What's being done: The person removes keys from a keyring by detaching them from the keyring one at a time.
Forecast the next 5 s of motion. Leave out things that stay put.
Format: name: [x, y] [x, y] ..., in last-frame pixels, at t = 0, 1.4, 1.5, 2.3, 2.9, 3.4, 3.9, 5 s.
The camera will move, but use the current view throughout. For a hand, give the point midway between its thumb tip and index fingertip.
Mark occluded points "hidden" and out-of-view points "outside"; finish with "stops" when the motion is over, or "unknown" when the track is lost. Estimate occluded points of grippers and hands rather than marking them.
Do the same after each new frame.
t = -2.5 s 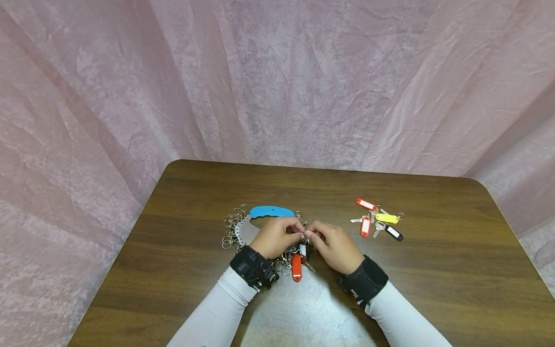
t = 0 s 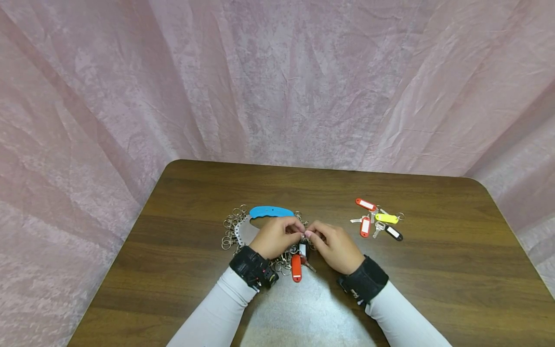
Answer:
key with black tag: [303, 250] [303, 248] [303, 249] [303, 249] [303, 248] [303, 249] [303, 249] [313, 234]
right hand: [303, 234] [302, 235] [302, 235] [303, 234] [304, 234] [304, 234] [304, 233] [318, 221]

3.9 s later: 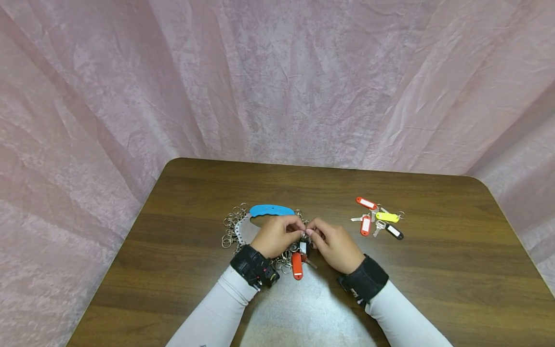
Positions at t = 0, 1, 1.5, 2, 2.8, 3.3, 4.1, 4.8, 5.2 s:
key with black tag: [304, 248] [314, 233] [328, 221] [355, 206] [366, 206] [360, 206] [349, 211] stops
right hand: [304, 232] [318, 220] [332, 211] [360, 199] [372, 198] [361, 202] [351, 211] [350, 208] [346, 209]

